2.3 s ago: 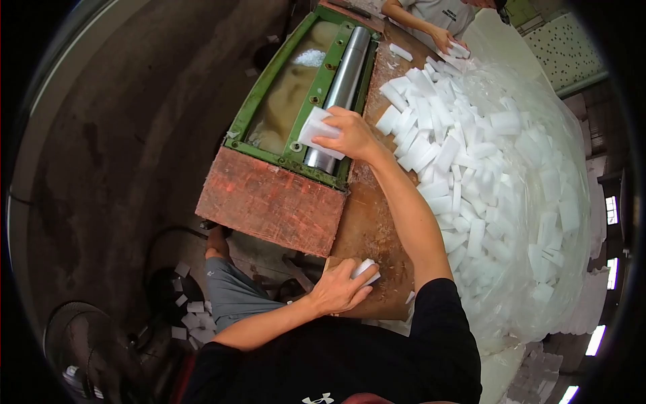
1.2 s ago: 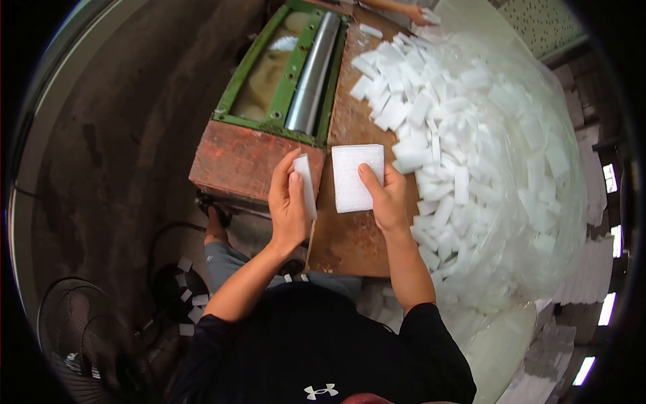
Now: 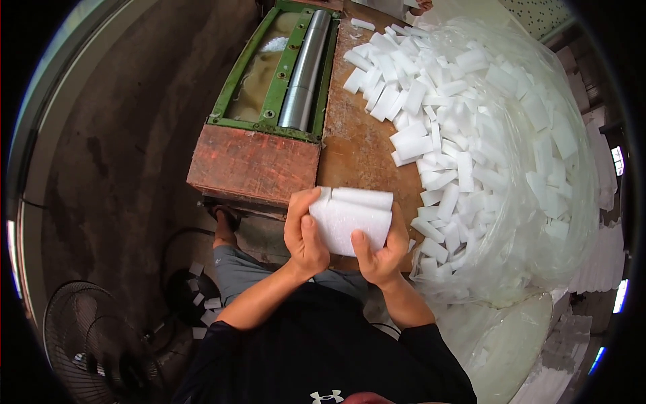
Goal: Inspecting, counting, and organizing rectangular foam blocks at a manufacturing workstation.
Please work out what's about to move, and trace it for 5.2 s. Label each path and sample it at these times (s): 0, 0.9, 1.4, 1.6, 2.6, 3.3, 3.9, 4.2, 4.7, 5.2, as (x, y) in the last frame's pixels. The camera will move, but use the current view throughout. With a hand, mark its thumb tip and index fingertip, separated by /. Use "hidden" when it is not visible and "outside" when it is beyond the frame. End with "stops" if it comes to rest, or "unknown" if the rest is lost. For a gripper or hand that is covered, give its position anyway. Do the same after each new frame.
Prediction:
pair of square white foam blocks: (355, 219) (392, 220) (540, 359) hidden hidden hidden hidden hidden hidden hidden
narrow white foam strip: (319, 208) (369, 200) hidden hidden hidden hidden hidden hidden hidden hidden
pair of square white foam blocks: hidden hidden (559, 232) (545, 199) (359, 168) (303, 99) (347, 143) (347, 195) (340, 203) (395, 264)
narrow white foam strip: hidden hidden (401, 148) (407, 153) (367, 221) (370, 215) (306, 198) (310, 196) (308, 206) (351, 248)
left hand: (306, 214)/(313, 186) (365, 209)/(366, 178) (396, 160)/(403, 131) (397, 162)/(402, 141) (367, 233)/(371, 210) (374, 227)/(381, 202) (298, 188)/(296, 169) (293, 179)/(302, 162) (298, 186)/(306, 168) (340, 268)/(343, 229)
right hand: (351, 229)/(361, 209) (377, 232)/(397, 213) (547, 304)/(550, 284) (539, 194)/(554, 197) (359, 185)/(364, 168) (299, 108)/(310, 99) (350, 126)/(344, 129) (350, 182)/(346, 184) (344, 191)/(344, 191) (383, 271)/(387, 252)

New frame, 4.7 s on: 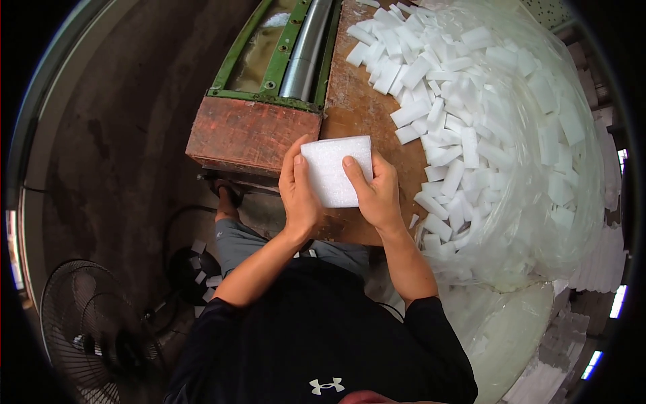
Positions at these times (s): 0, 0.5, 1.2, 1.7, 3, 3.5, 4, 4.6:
pair of square white foam blocks: (339, 172) (395, 233) (415, 253) (394, 204) (405, 169) (395, 169) (544, 337) hidden
narrow white foam strip: (307, 176) (349, 216) (378, 239) (373, 186) (382, 159) (390, 149) hidden hidden
pair of square white foam blocks: hidden hidden hidden hidden hidden hidden (550, 147) (540, 137)
left hand: (296, 155)/(306, 137) (337, 237)/(342, 196) (384, 272)/(384, 208) (357, 225)/(349, 205) (357, 202)/(351, 177) (341, 191)/(340, 174) (362, 194)/(360, 175) (462, 151)/(480, 138)
right hand: (344, 159)/(344, 161) (383, 242)/(387, 222) (389, 270)/(391, 259) (374, 213)/(390, 200) (427, 158)/(405, 159) (388, 165)/(396, 163) (534, 325)/(549, 300) (527, 140)/(551, 131)

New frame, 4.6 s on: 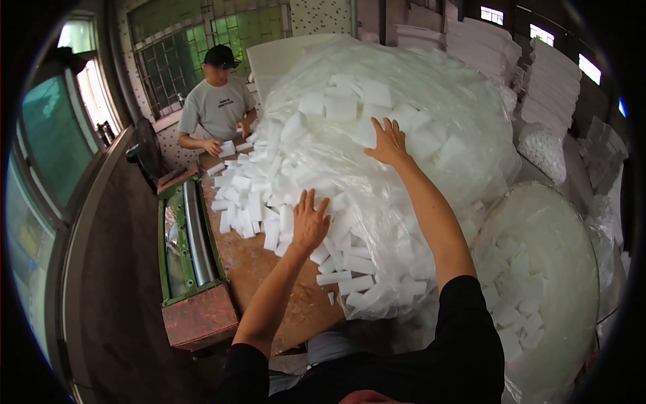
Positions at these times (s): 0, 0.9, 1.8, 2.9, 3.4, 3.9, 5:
pair of square white foam blocks: (371, 133) (260, 283) (220, 252) (221, 259) (264, 298) (260, 304) (278, 312)
narrow white foam strip: hidden (290, 315) (268, 307) (252, 318) (248, 313) (244, 316) (256, 311)
left hand: (325, 218)/(326, 198) (297, 324)/(280, 309) (277, 312)/(262, 300) (246, 316)/(238, 308) (231, 306)/(230, 296) (232, 310)/(232, 298) (252, 319)/(256, 296)
right hand: (368, 147)/(375, 117) (263, 287)/(250, 267) (220, 257)/(225, 247) (212, 250)/(218, 255) (255, 288)/(263, 292) (255, 296)/(260, 294) (286, 321)/(276, 308)

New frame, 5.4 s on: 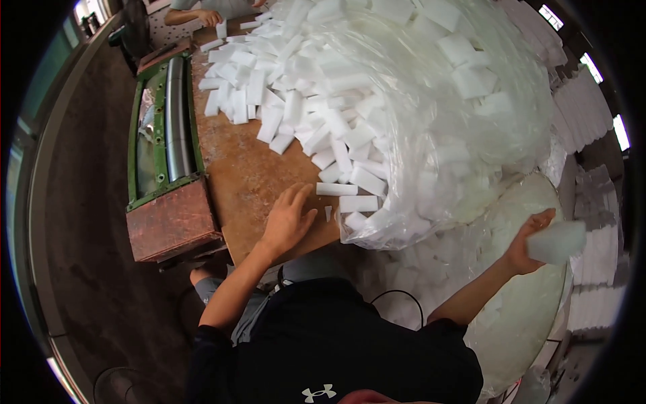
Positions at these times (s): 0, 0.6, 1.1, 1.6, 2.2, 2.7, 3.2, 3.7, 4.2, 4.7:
pair of square white foam blocks: (495, 105) (467, 80) (356, 100) (235, 186) (172, 160) (152, 169) (182, 208) (207, 236) (202, 256) (212, 261)
narrow white foam strip: hidden (281, 199) (251, 222) (248, 221) (258, 224) (255, 221) (199, 240) (215, 240) (205, 248) (199, 258)
left hand: (311, 211)/(308, 185) (269, 215)/(268, 201) (260, 237)/(254, 224) (257, 228)/(246, 209) (266, 228)/(255, 215) (264, 225)/(249, 212) (180, 237)/(180, 225) (194, 234)/(197, 228) (196, 253)/(192, 243) (201, 279)/(192, 258)
right hand: (552, 253)/(552, 208) (454, 89)/(470, 71) (381, 125)/(382, 79) (264, 195)/(255, 173) (194, 160)/(197, 148) (170, 171)/(172, 159) (202, 187)/(208, 193) (216, 218)/(225, 216) (224, 248)/(224, 229) (238, 272)/(233, 252)

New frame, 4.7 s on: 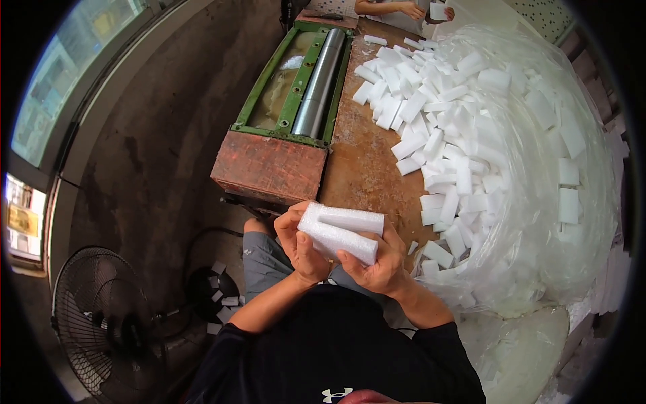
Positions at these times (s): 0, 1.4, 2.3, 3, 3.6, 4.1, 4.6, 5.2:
pair of square white foam blocks: (345, 232) (355, 241) (356, 236) (394, 263) (383, 248) (383, 250) (446, 270) hidden
narrow white foam strip: (310, 217) (331, 234) (334, 216) (373, 242) (357, 227) (356, 230) (424, 249) hidden
left hand: (301, 238)/(299, 213) (338, 249)/(330, 210) (302, 208)/(342, 194) (379, 257)/(381, 213) (343, 223)/(366, 205) (347, 229)/(364, 210) (406, 250)/(408, 215) (413, 258)/(422, 245)
right hand: (337, 252)/(346, 233) (353, 239)/(357, 229) (354, 252)/(369, 222) (382, 267)/(416, 239) (376, 262)/(414, 233) (379, 262)/(410, 236) (436, 288)/(460, 271) (561, 207)/(574, 203)

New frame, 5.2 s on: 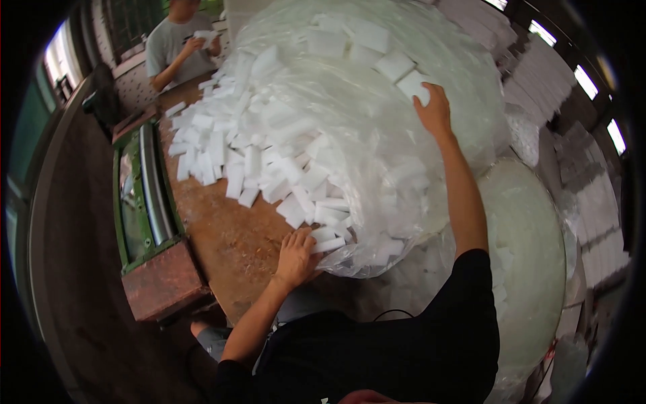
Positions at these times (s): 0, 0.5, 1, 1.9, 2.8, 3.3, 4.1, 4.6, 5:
pair of square white foam blocks: (415, 88) (399, 78) (237, 233) (169, 211) (204, 268) (222, 284) (221, 303) (221, 317) (227, 314)
narrow white foam strip: (323, 235) (256, 244) (254, 279) (235, 275) (199, 292) (214, 298) (207, 307) (204, 316) (208, 318)
left hand: (318, 255)/(314, 240) (254, 255)/(243, 247) (263, 288)/(237, 272) (246, 279)/(230, 264) (178, 289)/(180, 274) (191, 294)/(194, 275) (200, 317)/(196, 291) (206, 331)/(196, 291) (212, 319)/(206, 292)
right hand: (413, 96)/(423, 80) (393, 99)/(415, 68) (254, 239)/(235, 224) (169, 218)/(172, 207) (196, 255)/(201, 255) (212, 276)/(219, 269) (228, 306)/(223, 288) (245, 323)/(231, 309) (245, 326)/(229, 309)

